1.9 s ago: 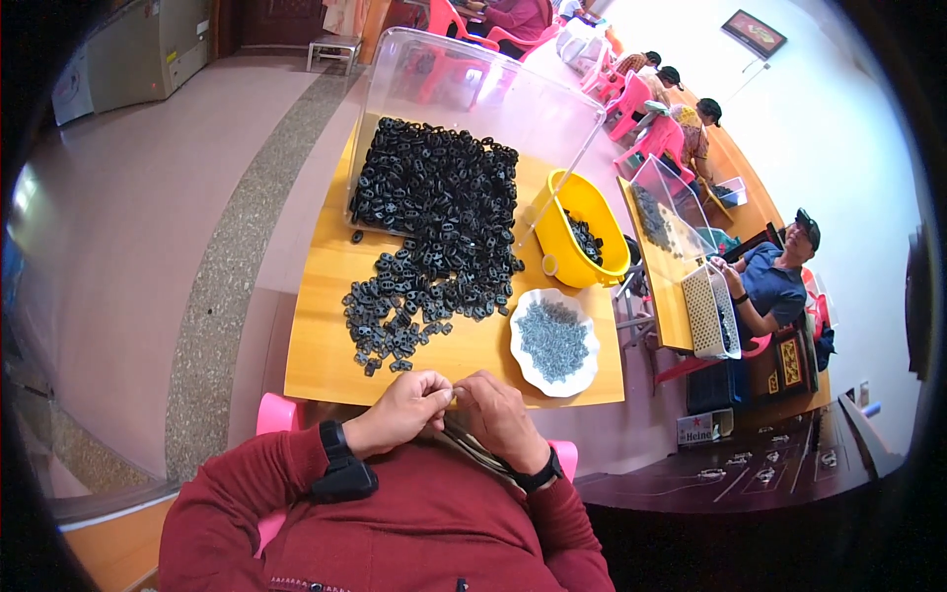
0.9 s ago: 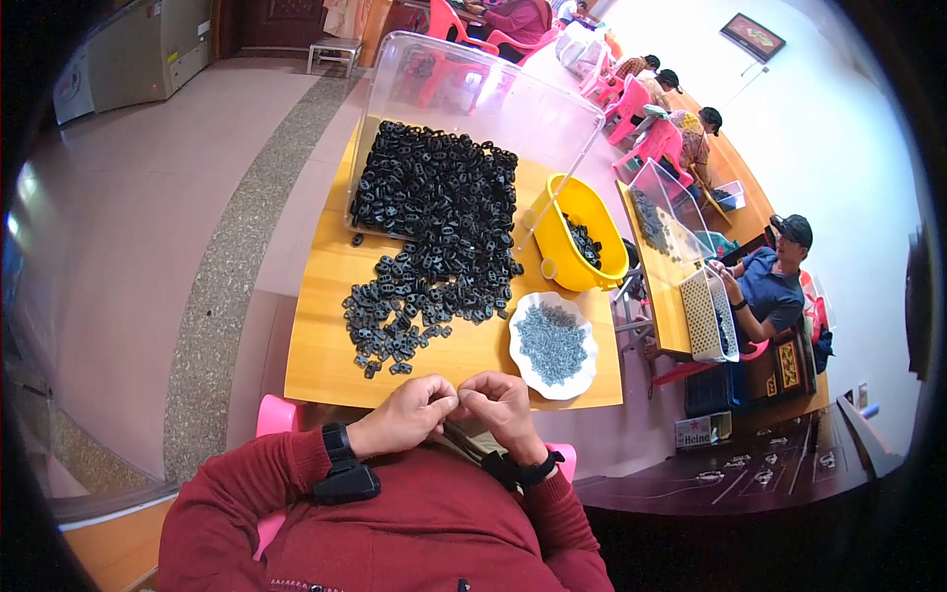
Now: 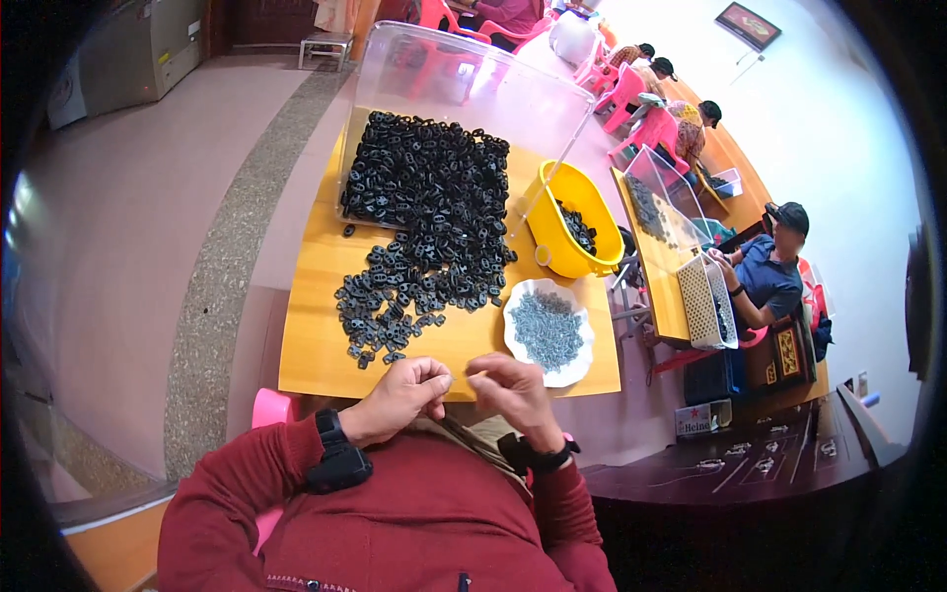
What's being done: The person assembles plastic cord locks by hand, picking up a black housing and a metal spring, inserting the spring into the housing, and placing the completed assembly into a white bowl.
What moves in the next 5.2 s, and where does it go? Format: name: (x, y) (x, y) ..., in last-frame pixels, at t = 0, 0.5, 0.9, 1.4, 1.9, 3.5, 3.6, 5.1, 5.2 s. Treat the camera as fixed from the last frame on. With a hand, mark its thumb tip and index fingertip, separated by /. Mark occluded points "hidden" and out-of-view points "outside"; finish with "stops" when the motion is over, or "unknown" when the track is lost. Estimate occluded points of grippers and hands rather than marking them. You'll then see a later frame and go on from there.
small dark plastic cord lock insert: hidden (448, 376) (449, 373) (450, 375) (449, 376) (452, 375) (452, 375) (433, 359) (434, 360)
tiny metal spring: (468, 376) (451, 376) (455, 372) (453, 374) (452, 376) (456, 374) (456, 375) (439, 357) (440, 357)
left hand: (447, 379)/(450, 386) (444, 377)/(451, 381) (440, 373)/(445, 366) (440, 373)/(442, 366) (441, 375)/(443, 369) (444, 375)/(446, 369) (443, 375)/(445, 368) (428, 362)/(429, 357) (428, 361)/(429, 356)
right hand: (479, 377)/(475, 371) (457, 375)/(451, 372) (464, 370)/(459, 369) (460, 374)/(455, 375) (459, 375)/(455, 375) (465, 378)/(459, 370) (464, 376)/(459, 369) (443, 310)/(444, 302) (447, 307)/(447, 301)

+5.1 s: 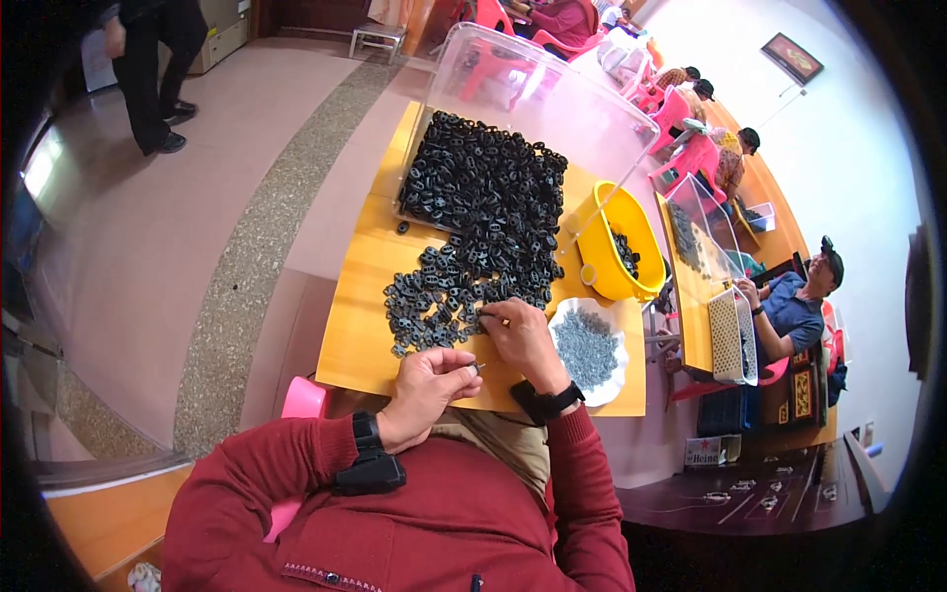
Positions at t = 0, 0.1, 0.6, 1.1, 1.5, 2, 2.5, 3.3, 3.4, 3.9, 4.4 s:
black plastic cord lock housing: hidden hidden hidden hidden (507, 290) (512, 293) (480, 353) (482, 363) (480, 367) (482, 363) (485, 370)
right hand: (489, 318)/(489, 310) (493, 315)/(493, 309) (505, 316)/(507, 310) (507, 294)/(507, 286) (514, 289)/(514, 285) (515, 295)/(516, 288) (486, 356)/(484, 348) (489, 369)/(483, 358) (489, 372)/(483, 360) stops

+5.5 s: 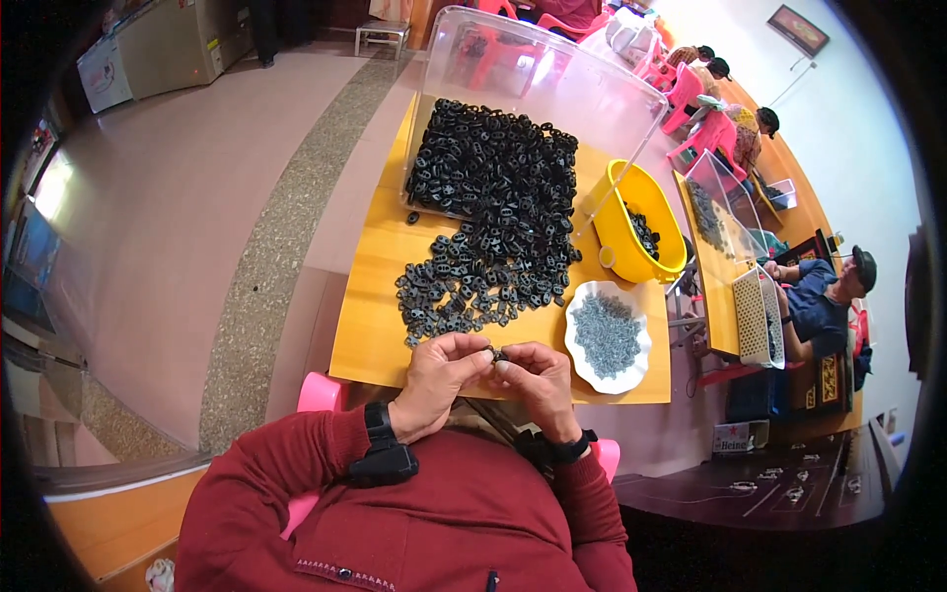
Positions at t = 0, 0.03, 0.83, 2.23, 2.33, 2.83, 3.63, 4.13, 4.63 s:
left hand: (486, 354)/(487, 345) (486, 354)/(487, 345) (484, 352)/(484, 343) (490, 357)/(492, 351) (490, 358)/(492, 351) (493, 359)/(494, 352) (499, 364)/(501, 358) (494, 364)/(496, 356) (493, 358)/(494, 352)

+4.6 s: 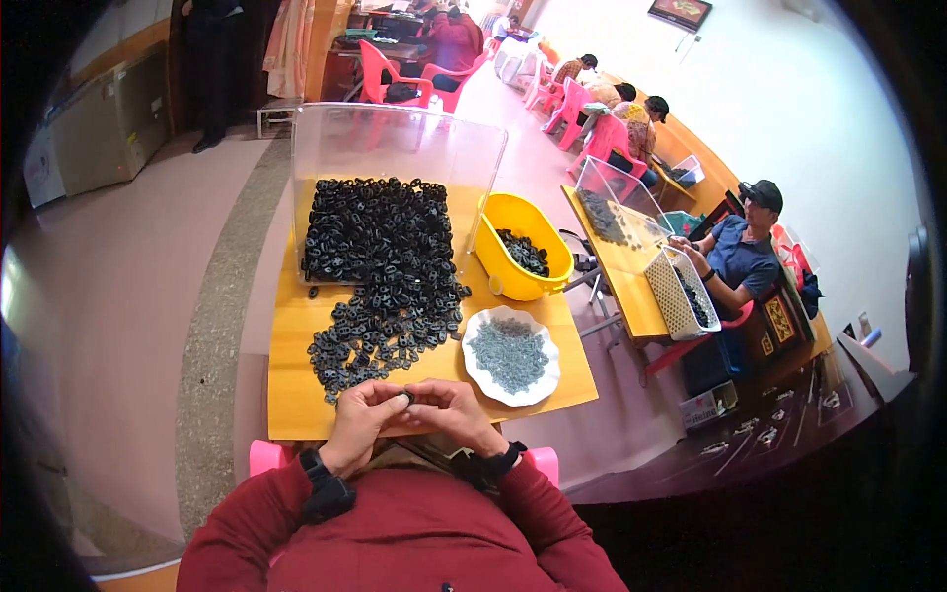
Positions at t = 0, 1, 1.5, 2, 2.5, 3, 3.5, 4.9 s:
small dark plastic cord lock insert: (407, 397) (410, 402) (568, 239) hidden hidden hidden hidden hidden
black plastic cord lock housing: (410, 397) (413, 404) (570, 239) hidden hidden hidden hidden hidden
right hand: (414, 404)/(405, 393) (410, 413)/(411, 398) (570, 246)/(566, 238) (435, 353)/(436, 346) (417, 369)/(417, 359) (414, 353)/(414, 342) (414, 356)/(413, 345) (415, 362)/(412, 351)

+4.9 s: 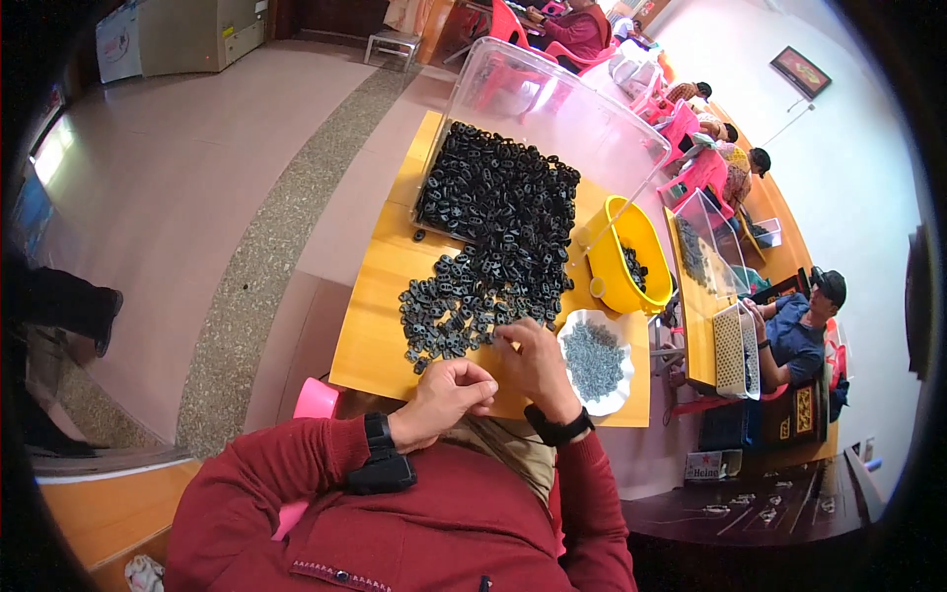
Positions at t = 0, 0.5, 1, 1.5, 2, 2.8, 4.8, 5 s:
small dark plastic cord lock insert: (496, 334) (491, 340) (499, 372) (499, 385) (498, 398) (501, 389) hidden hidden
right hand: (506, 341)/(506, 329) (499, 361)/(499, 346) (504, 397)/(503, 385) (501, 426)/(499, 414) (503, 398)/(498, 385) (508, 396)/(500, 384) (587, 375)/(590, 371) (587, 372)/(589, 372)

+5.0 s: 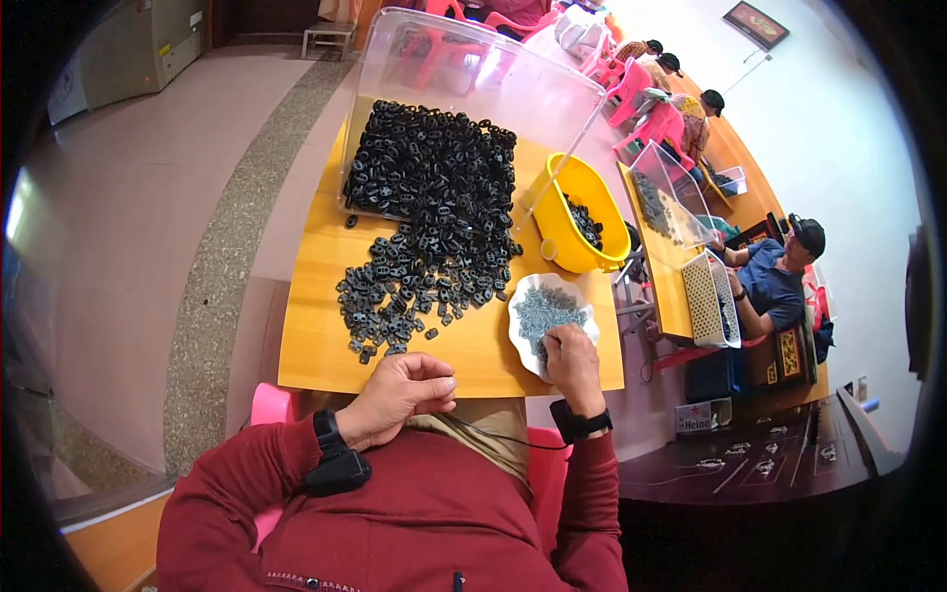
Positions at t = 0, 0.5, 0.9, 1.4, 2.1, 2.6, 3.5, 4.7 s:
tiny metal spring: hidden hidden (548, 333) (462, 369) (459, 372) (461, 378) (463, 373) (459, 380)
right hand: (549, 339)/(551, 338) (553, 333)/(557, 338) (550, 335)/(551, 342) (463, 360)/(463, 369) (467, 373)/(466, 376) (469, 377)/(466, 380) stops

